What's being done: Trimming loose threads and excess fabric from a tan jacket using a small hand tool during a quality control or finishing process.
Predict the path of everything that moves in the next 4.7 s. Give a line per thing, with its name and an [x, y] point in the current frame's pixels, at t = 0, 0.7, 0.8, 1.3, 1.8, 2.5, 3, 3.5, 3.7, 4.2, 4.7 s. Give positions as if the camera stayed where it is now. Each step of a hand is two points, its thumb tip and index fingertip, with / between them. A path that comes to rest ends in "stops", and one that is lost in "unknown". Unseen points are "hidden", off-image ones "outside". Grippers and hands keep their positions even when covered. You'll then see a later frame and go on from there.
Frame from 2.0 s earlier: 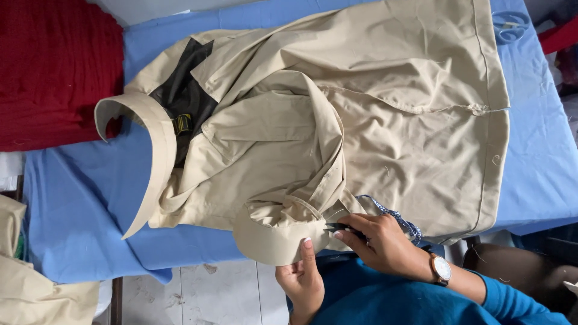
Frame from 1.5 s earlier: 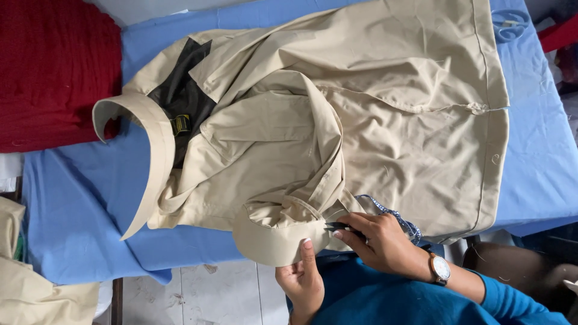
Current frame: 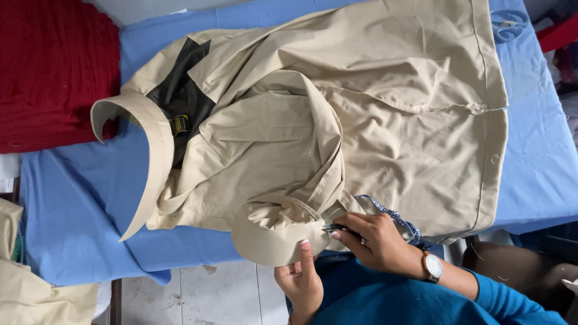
black thread snips with blue patterned lanyard: [338, 228] [335, 224] [339, 225] [356, 222] [334, 251] [353, 230] [339, 238] [342, 240] [344, 240] [390, 235] [370, 234]
left hand: [307, 244]/[296, 230] [302, 249]/[292, 233] [302, 249]/[293, 232] [305, 246]/[299, 230] [321, 262]/[313, 256] [317, 245]/[320, 241] [317, 241]/[322, 240] [320, 241]/[330, 241] [322, 240]/[331, 240] [249, 273]/[256, 272] [169, 321]/[158, 313]
right hand: [336, 233]/[336, 227] [325, 225]/[326, 225] [337, 226]/[328, 223] [341, 219]/[342, 227] [334, 249]/[324, 250] [344, 242]/[341, 226] [339, 243]/[351, 236] [343, 241]/[363, 235] [343, 243]/[361, 235] [371, 249]/[391, 241] [446, 188]/[438, 189]

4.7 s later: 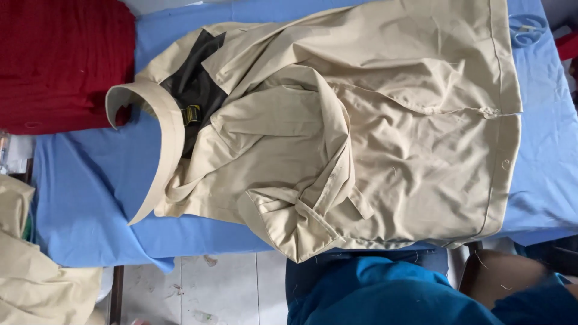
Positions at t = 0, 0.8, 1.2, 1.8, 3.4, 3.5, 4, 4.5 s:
tan jacket: [326, 125] [331, 130] [328, 131] [330, 132] [339, 129] [328, 131] [338, 134] [341, 130]
black thread snips with blue patterned lanyard: [378, 234] [345, 230] [410, 236] hidden [539, 178] [534, 192] [517, 221] [547, 254]
left hand: [174, 308]/[164, 300] [301, 237]/[305, 240] [390, 284]/[382, 285] [311, 197]/[327, 176] [310, 178]/[301, 157] [346, 179]/[342, 154] [429, 255]/[425, 226] [486, 204]/[480, 198]
right hand: [456, 192]/[448, 192] [325, 233]/[341, 240] [414, 252]/[375, 191] [547, 183]/[520, 155] [508, 175]/[503, 169] [501, 190]/[496, 185] [495, 211]/[498, 210] [510, 239]/[524, 222]

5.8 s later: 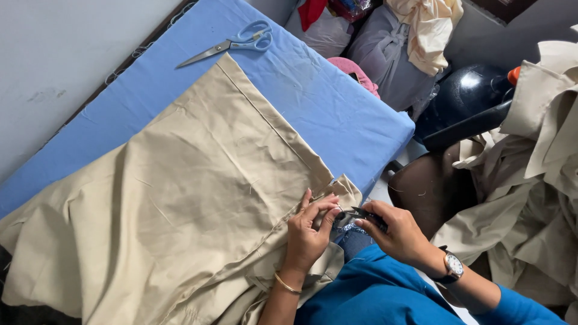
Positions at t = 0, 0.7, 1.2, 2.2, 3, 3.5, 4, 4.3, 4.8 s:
tan jacket: [158, 242] [159, 247] [159, 248] [157, 256] [157, 255] [156, 257] [157, 257] [157, 258] [147, 252]
black thread snips with blue patterned lanyard: [368, 217] [353, 214] [355, 213] [340, 179] [340, 189] [326, 200] [324, 196] [347, 186] [332, 196]
left hand: [338, 212]/[338, 211] [342, 215]/[341, 216] [345, 219]/[344, 220] [320, 194]/[313, 186] [307, 194]/[308, 196] [308, 199]/[309, 203] [313, 201]/[313, 205] [274, 216]/[288, 219] [353, 251]/[353, 245]
right hand: [357, 224]/[363, 221] [351, 224]/[358, 219] [355, 219]/[363, 220] [327, 183]/[328, 194] [326, 196]/[328, 185] [327, 206]/[331, 201] [328, 204]/[328, 199] [335, 190]/[341, 189] [321, 193]/[314, 198]

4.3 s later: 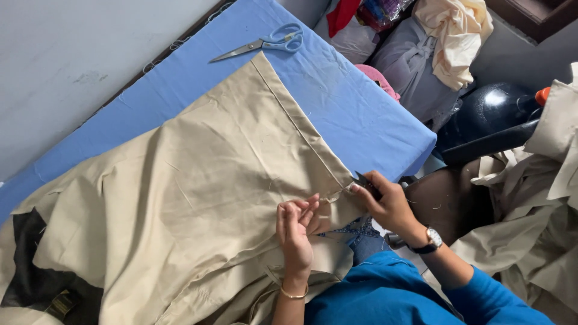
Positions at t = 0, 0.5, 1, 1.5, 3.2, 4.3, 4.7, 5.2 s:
tan jacket: [185, 232] [179, 224] [181, 242] [164, 258] [181, 253] [191, 250] [187, 253] [192, 246]
black thread snips with blue patterned lanyard: [368, 185] [353, 193] [287, 176] [307, 183] [283, 226] [179, 279] [178, 273] [176, 279]
left hand: [295, 207]/[308, 211] [372, 247]/[371, 242] [275, 243]/[265, 235] [265, 253]/[251, 255] outside outside outside [152, 318]/[157, 317]
right hand: [356, 188]/[361, 188] [343, 188]/[335, 193] [278, 189]/[271, 171] [294, 187]/[303, 192] [270, 238]/[282, 231] [178, 295]/[170, 284] [172, 291]/[181, 284] [167, 295]/[181, 285]

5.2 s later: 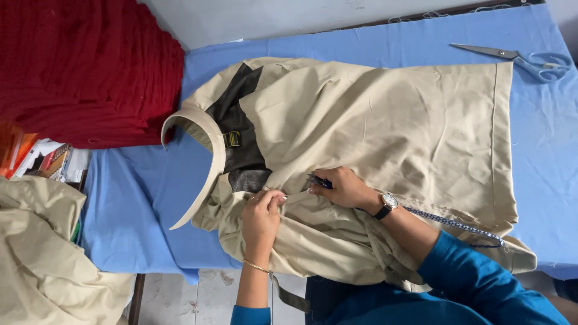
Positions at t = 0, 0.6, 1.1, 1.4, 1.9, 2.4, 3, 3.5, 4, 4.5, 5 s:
black thread snips with blue patterned lanyard: [321, 181] [322, 181] [322, 182] [322, 180] [293, 205] [284, 209] [285, 212] [298, 199] [308, 168] [313, 170] [328, 188]
left hand: [280, 194]/[283, 197] [272, 218]/[273, 221] [286, 206]/[279, 203] [279, 205]/[277, 204] [275, 213]/[275, 210] [274, 219]/[276, 218] [275, 221]/[279, 218] [268, 248]/[273, 246] [219, 317]/[204, 311] [272, 186]/[266, 185] [269, 220]/[267, 216]
right hand: [308, 187]/[319, 189] [310, 188]/[321, 189] [310, 189]/[322, 189] [308, 188]/[316, 186] [294, 212]/[296, 202] [290, 210]/[298, 206] [292, 208]/[298, 207] [294, 205]/[301, 200] [304, 170]/[308, 181] [304, 174]/[312, 187] [316, 199]/[325, 198]

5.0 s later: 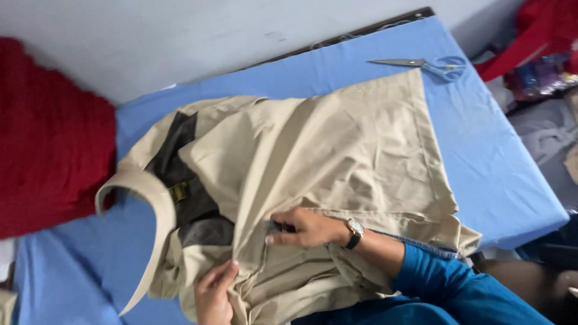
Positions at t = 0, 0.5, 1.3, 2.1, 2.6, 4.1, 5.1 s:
black thread snips with blue patterned lanyard: [283, 226] [455, 136] [278, 267] [263, 214] [291, 205] [264, 233] [247, 257]
left hand: [236, 267]/[233, 263] [279, 271]/[279, 271] [278, 285]/[279, 287] [305, 296]/[312, 299] outside [232, 257]/[233, 256] [223, 268]/[232, 264]
right hand: [272, 241]/[282, 236] [436, 136]/[438, 132] [281, 275]/[282, 263] [264, 225]/[267, 203] [282, 213]/[288, 204] [252, 243]/[257, 229] [247, 261]/[253, 250]

